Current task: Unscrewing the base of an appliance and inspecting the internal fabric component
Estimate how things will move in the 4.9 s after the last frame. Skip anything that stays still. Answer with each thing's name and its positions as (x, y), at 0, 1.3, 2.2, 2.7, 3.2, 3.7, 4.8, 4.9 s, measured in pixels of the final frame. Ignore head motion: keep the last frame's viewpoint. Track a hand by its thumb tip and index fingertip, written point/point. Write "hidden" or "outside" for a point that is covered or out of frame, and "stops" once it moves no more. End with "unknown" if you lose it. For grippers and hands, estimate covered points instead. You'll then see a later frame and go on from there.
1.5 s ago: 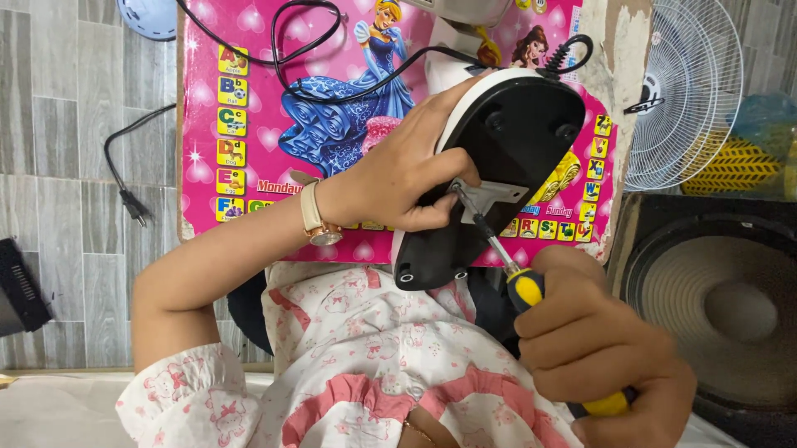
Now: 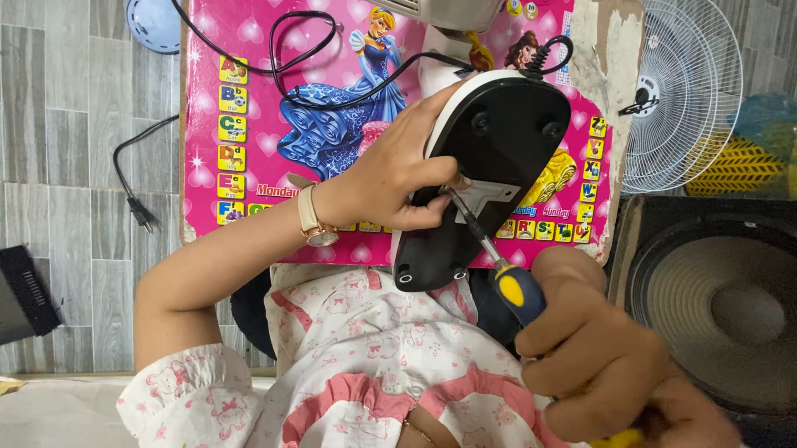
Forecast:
blue and yellow screwdriver: (523, 299) (586, 309) (520, 310) (556, 301) (559, 292) (531, 305) (594, 292) (597, 292)
right hand: (610, 447)/outside (676, 391)/(683, 366) (586, 445)/(602, 439) (584, 432)/(653, 419) (615, 423)/(685, 418) (567, 393)/(640, 409) (677, 421)/(747, 404) (695, 417)/(766, 395)

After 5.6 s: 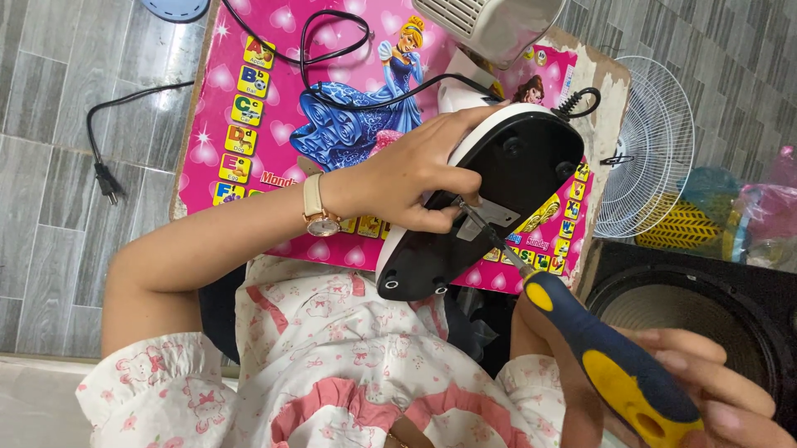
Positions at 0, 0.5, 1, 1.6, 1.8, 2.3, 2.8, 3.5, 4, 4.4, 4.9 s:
white fan body with black base: (486, 189) (487, 191) (486, 193) (486, 192) (487, 194) (490, 200) (479, 198) (451, 189) (449, 186) (444, 184) (439, 182)
blue and yellow screwdriver: (573, 324) (595, 317) (569, 325) (677, 349) (655, 238) (590, 169) (572, 171) (543, 169) stops
T-shaped metal bracket: (486, 215) (486, 215) (488, 217) (488, 218) (488, 219) (493, 222) (476, 220) (435, 217) (412, 211) (405, 228) (401, 220)
left hand: (452, 219)/(466, 203) (452, 218)/(465, 203) (453, 219)/(467, 204) (460, 216)/(467, 208) (464, 221)/(464, 212) (481, 222)/(455, 213) (463, 213)/(457, 203) (437, 164)/(411, 183) (425, 181)/(398, 185) (411, 181)/(388, 203) (408, 195)/(391, 205)
right hand: (614, 429)/(728, 421) (703, 403)/(714, 350) (598, 420)/(646, 403) (658, 368)/(669, 378) (588, 212)/(625, 181) (521, 165)/(556, 102) (506, 161)/(545, 109) (480, 152)/(522, 120) stops

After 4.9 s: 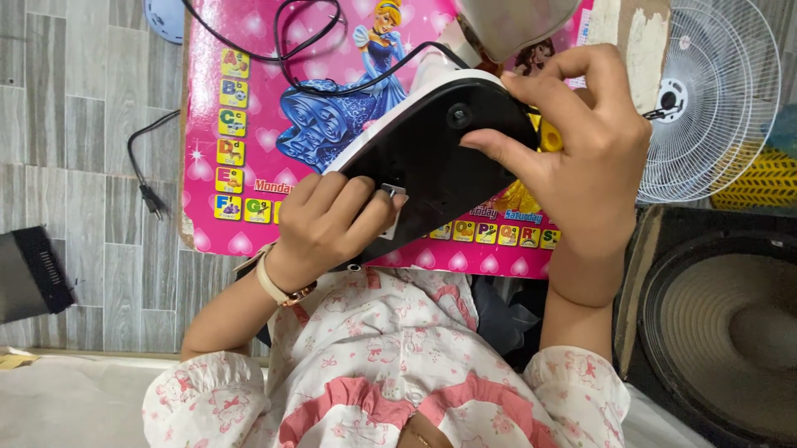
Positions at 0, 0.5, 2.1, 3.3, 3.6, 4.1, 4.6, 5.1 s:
white fan body with black base: (426, 164) (428, 164) (430, 170) (401, 166) (393, 166) (392, 169) (395, 146) (358, 145)
blue and yellow screwdriver: (549, 133) (551, 132) (566, 140) (567, 197) (555, 179) stops
T-shaped metal bracket: (391, 209) (345, 207) hidden hidden hidden hidden (276, 277) (239, 259)
left hand: (396, 181)/(378, 194) (337, 190)/(317, 209) outside/(260, 13) (311, 258)/(298, 221) (312, 260)/(298, 223) (317, 262)/(303, 221) (294, 240)/(287, 183) (224, 217)/(227, 178)
right hand: (465, 128)/(510, 79) (464, 129)/(513, 80) (483, 141)/(533, 90) (622, 135)/(620, 133) (564, 130)/(581, 116) (527, 62)/(533, 57) unknown

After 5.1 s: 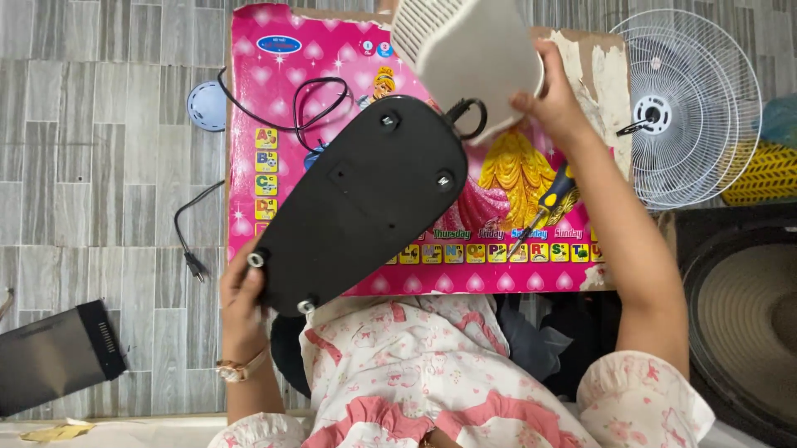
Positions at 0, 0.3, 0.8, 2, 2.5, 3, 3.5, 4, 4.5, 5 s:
white fan body with black base: (367, 199) (325, 182) (299, 151) (244, 173) (297, 144) stops
T-shaped metal bracket: (272, 306) (252, 297) (224, 285) hidden hidden (390, 350) (414, 265) (437, 186) (443, 206) (424, 206)
gray cloth: (533, 339) (533, 339) (533, 339) (533, 339) (533, 339) (529, 337) (646, 421) (445, 284) (459, 271) (449, 263)
left hand: (259, 272)/(260, 240) (209, 243)/(224, 223) (211, 225)/(215, 207) (173, 295)/(181, 289) (260, 311)/(269, 330) (381, 329)/(400, 349) (429, 247)/(439, 227) (440, 198)/(439, 185) (435, 210)/(425, 205) (428, 213)/(424, 238)
right hand: (510, 101)/(520, 43) (493, 122)/(518, 51) (470, 81)/(495, 28) (585, 196)/(611, 189) (644, 316)/(651, 312) (542, 325)/(550, 322) (620, 301)/(638, 282) (443, 193)/(461, 168) (488, 183)/(488, 179) (425, 213)/(440, 166)

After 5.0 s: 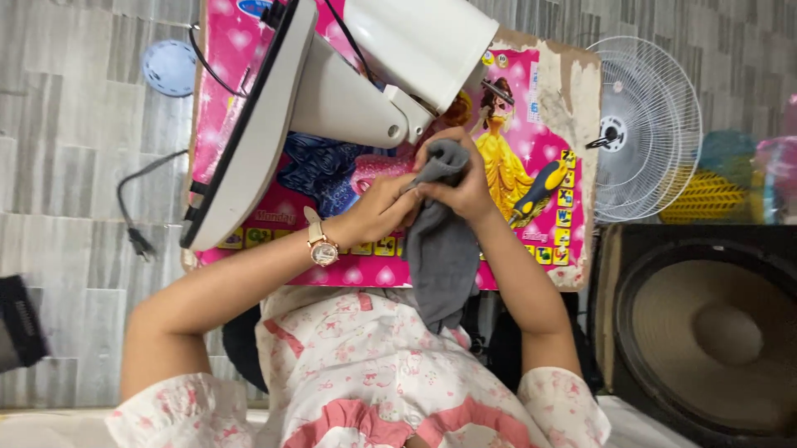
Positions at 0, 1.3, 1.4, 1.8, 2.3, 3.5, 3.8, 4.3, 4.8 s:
T-shaped metal bracket: (413, 184) (415, 178) (414, 180) (420, 175) (419, 188) (422, 169) (421, 173) (419, 179) (422, 183)
left hand: (418, 191)/(411, 216) (411, 185)/(399, 215) (408, 184)/(396, 214) (419, 181)/(399, 208) (420, 192)/(407, 205) (418, 177)/(401, 202) (415, 178)/(397, 203) (421, 192)/(403, 206) (421, 194)/(409, 208)
right hand: (413, 192)/(431, 147) (448, 159)/(450, 159) (481, 137)/(489, 134) (497, 157)/(460, 173) (432, 199)/(436, 179) (451, 159)/(443, 157) (452, 177)/(456, 161) (439, 193)/(434, 179) (440, 201)/(437, 183)

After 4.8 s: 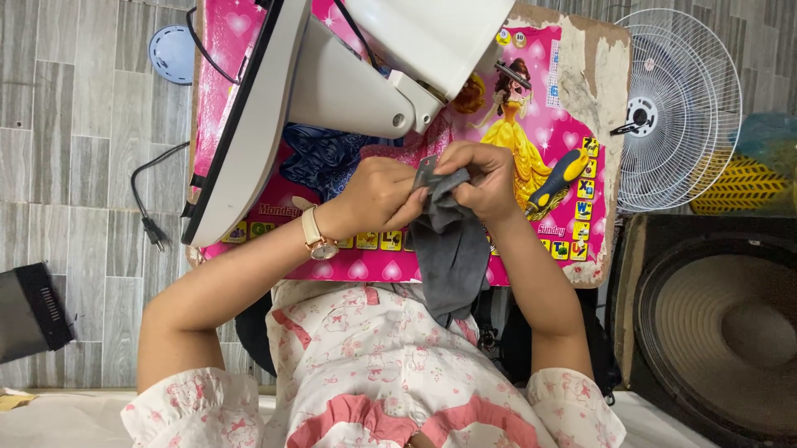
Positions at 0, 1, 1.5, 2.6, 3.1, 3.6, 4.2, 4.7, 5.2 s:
T-shaped metal bracket: (425, 174) (425, 174) (430, 165) (413, 165) (425, 153) (432, 146) (423, 156) (429, 158) (415, 161)
left hand: (423, 187)/(411, 200) (422, 187)/(419, 193) (427, 169)/(428, 160) (408, 161)/(427, 166) (408, 159)/(438, 118) (417, 148)/(446, 113) (413, 149)/(440, 122) (415, 161)/(449, 134) (407, 147)/(440, 118)
right hand: (444, 193)/(441, 174) (444, 187)/(443, 175) (510, 148)/(481, 142) (420, 190)/(424, 180) (438, 173)/(441, 161) (435, 164)/(428, 163) (427, 179)/(422, 174) (429, 181)/(423, 189) (442, 168)/(427, 169)

